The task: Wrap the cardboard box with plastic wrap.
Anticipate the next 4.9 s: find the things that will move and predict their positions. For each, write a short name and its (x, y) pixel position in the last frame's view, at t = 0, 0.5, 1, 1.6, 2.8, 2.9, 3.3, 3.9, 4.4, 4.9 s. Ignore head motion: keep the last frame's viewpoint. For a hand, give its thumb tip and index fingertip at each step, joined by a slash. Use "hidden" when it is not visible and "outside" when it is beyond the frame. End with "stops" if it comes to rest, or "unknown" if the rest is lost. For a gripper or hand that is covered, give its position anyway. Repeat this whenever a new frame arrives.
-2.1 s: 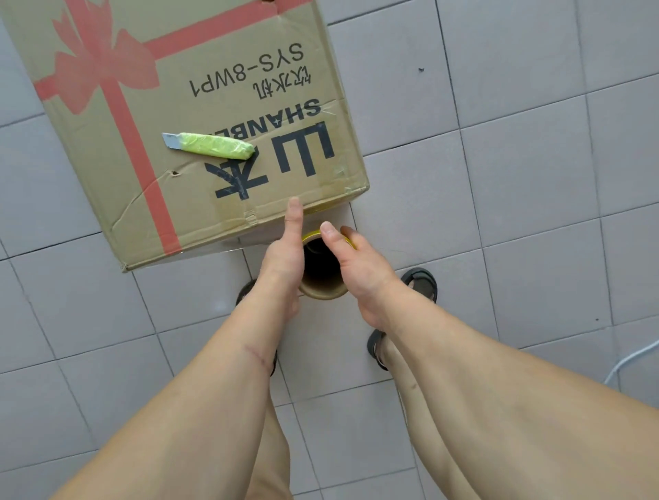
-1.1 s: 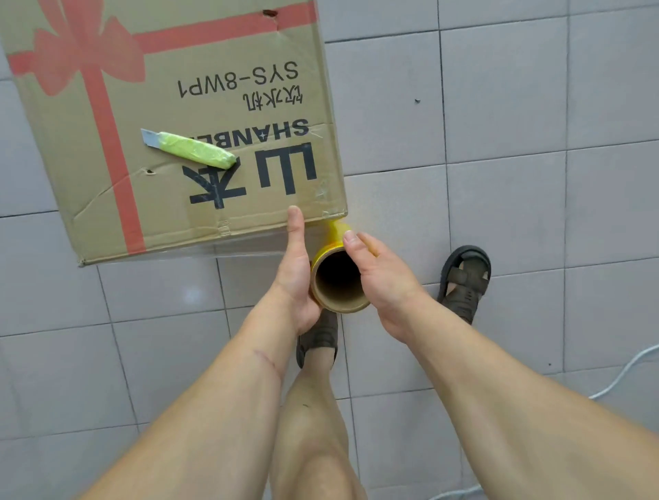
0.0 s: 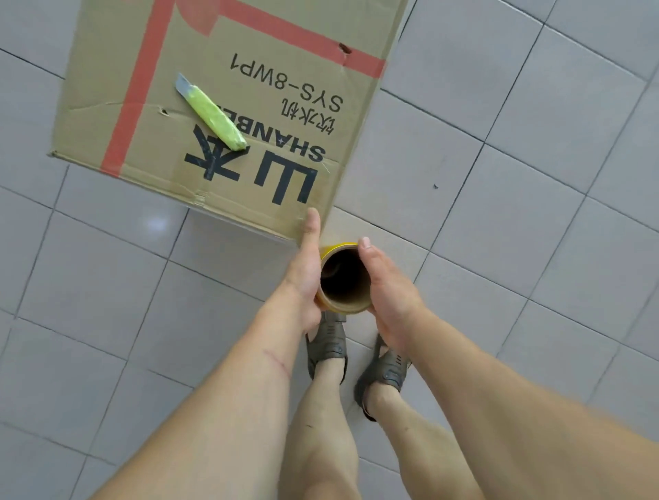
yellow roll of plastic wrap: (344, 276) (361, 259) (378, 242) (386, 223) (411, 146) (412, 142) (431, 112) (436, 72) (442, 47) (453, 30)
left hand: (320, 200)/(346, 253) (300, 205)/(365, 233) (301, 205)/(364, 210) (306, 201)/(376, 198) (337, 138)/(396, 128) (335, 133)/(391, 125) (355, 97)/(407, 101) (371, 33)/(404, 71) (374, 21)/(412, 46) (387, 20)/(417, 28)
right hand: (354, 233)/(351, 243) (356, 213)/(360, 219) (368, 195)/(364, 197) (369, 178)/(369, 185) (390, 86)/(381, 107) (386, 89)/(382, 102) (393, 77)/(388, 84) (408, 17)/(399, 36) outside/(412, 12) outside

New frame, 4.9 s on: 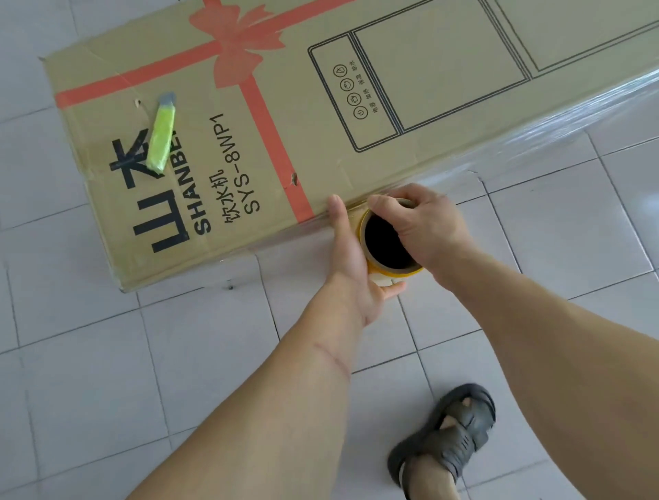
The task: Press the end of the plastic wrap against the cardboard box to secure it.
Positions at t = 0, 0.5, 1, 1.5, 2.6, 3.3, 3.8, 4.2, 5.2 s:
yellow roll of plastic wrap: (385, 243) (387, 279) (377, 291) (376, 297) (375, 276) (382, 269) (378, 265) (378, 256) (373, 253)
left hand: (330, 190)/(378, 218) (357, 248)/(376, 261) (348, 239)/(344, 202) (329, 229)/(331, 225) (332, 220)/(336, 218) (326, 237)/(321, 224) (319, 211)/(322, 243) (321, 213)/(325, 249) (315, 221)/(313, 238)
right hand: (370, 195)/(380, 204) (370, 222)/(387, 230) (355, 230)/(378, 229) (351, 280)/(357, 212) (344, 223)/(352, 228) (370, 228)/(357, 204) (336, 247)/(354, 222) (345, 234)/(345, 229) (358, 233)/(355, 240)

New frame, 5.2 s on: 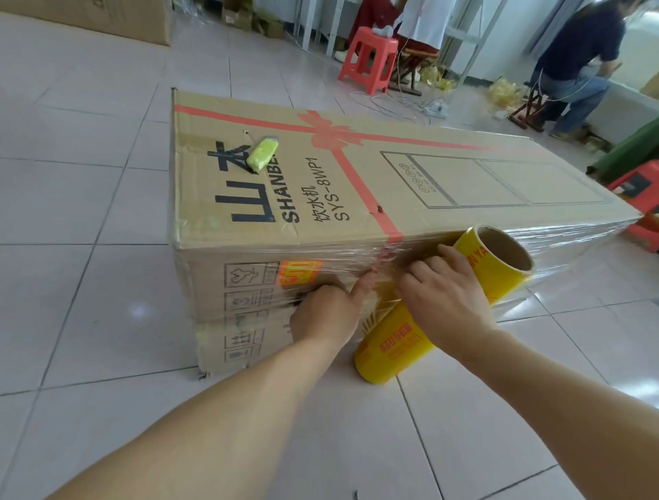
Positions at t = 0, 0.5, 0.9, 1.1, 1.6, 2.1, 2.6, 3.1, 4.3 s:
yellow roll of plastic wrap: (438, 306) (450, 306) (455, 306) (455, 308) (453, 305) (455, 302) (453, 297) (453, 296) (447, 294)
left hand: (372, 271)/(346, 308) (375, 268)/(346, 313) (375, 266)/(358, 312) (379, 271)/(359, 319) (374, 274)/(356, 316) (378, 294)/(352, 332) (367, 290)/(355, 331) (366, 298)/(348, 336) (358, 309)/(339, 337)
right hand: (422, 284)/(417, 293) (423, 285)/(419, 293) (426, 287)/(419, 294) (431, 290)/(423, 292) (415, 303)/(409, 288) (410, 307)/(406, 305) (401, 315)/(400, 303) (398, 322)/(400, 311) (388, 332)/(385, 325)

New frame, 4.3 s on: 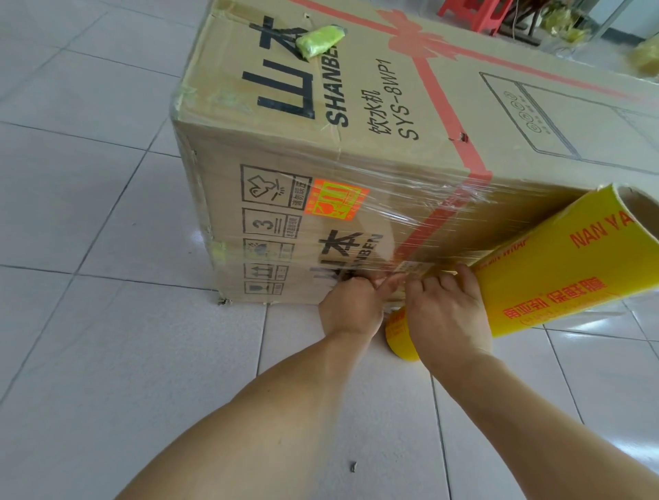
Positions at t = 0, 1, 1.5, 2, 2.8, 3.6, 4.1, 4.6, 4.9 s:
yellow roll of plastic wrap: (525, 276) (521, 293) (518, 295) (515, 295) (506, 301) (510, 302) (514, 304) (515, 305) (517, 293)
left hand: (401, 272)/(372, 298) (379, 276)/(376, 299) (394, 281)/(374, 295) (387, 283)/(364, 291) (377, 289)/(359, 301) (367, 292)/(350, 310) (367, 290)/(348, 307) (357, 299)/(342, 310) (361, 298)/(344, 314)
right hand: (432, 305)/(431, 297) (432, 308)/(427, 306) (407, 313)/(407, 308) (402, 301)/(394, 290) (392, 301)/(386, 294) (392, 317)/(381, 299) (388, 325)/(376, 302) (383, 328)/(375, 305) (375, 309)/(364, 294)

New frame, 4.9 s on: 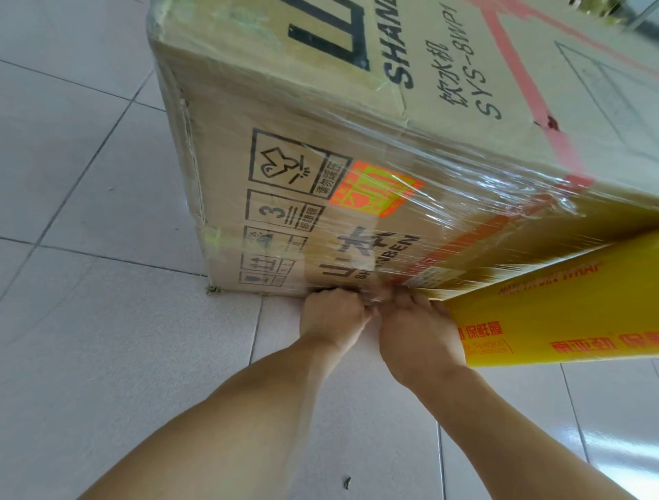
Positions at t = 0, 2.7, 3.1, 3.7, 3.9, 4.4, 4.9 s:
yellow roll of plastic wrap: (546, 309) (582, 298) stops

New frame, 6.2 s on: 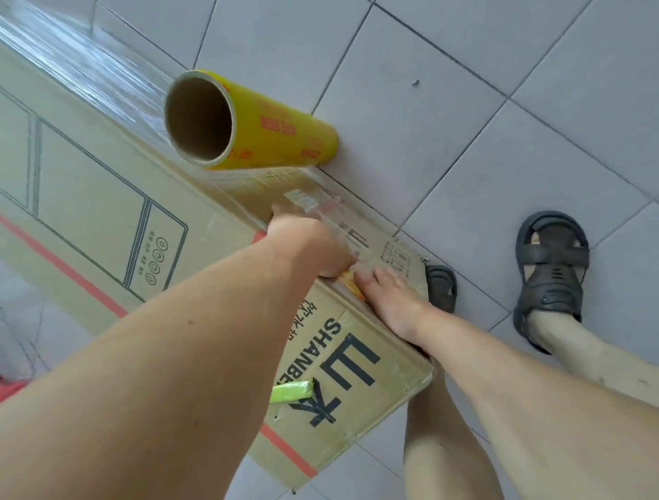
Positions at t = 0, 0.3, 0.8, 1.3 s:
left hand: (351, 252)/(327, 225) (352, 231)/(337, 206) (354, 220)/(349, 212) (369, 228)/(340, 200)
right hand: (355, 271)/(373, 264) (361, 251)/(378, 250) (373, 238)/(379, 239) (366, 237)/(383, 236)

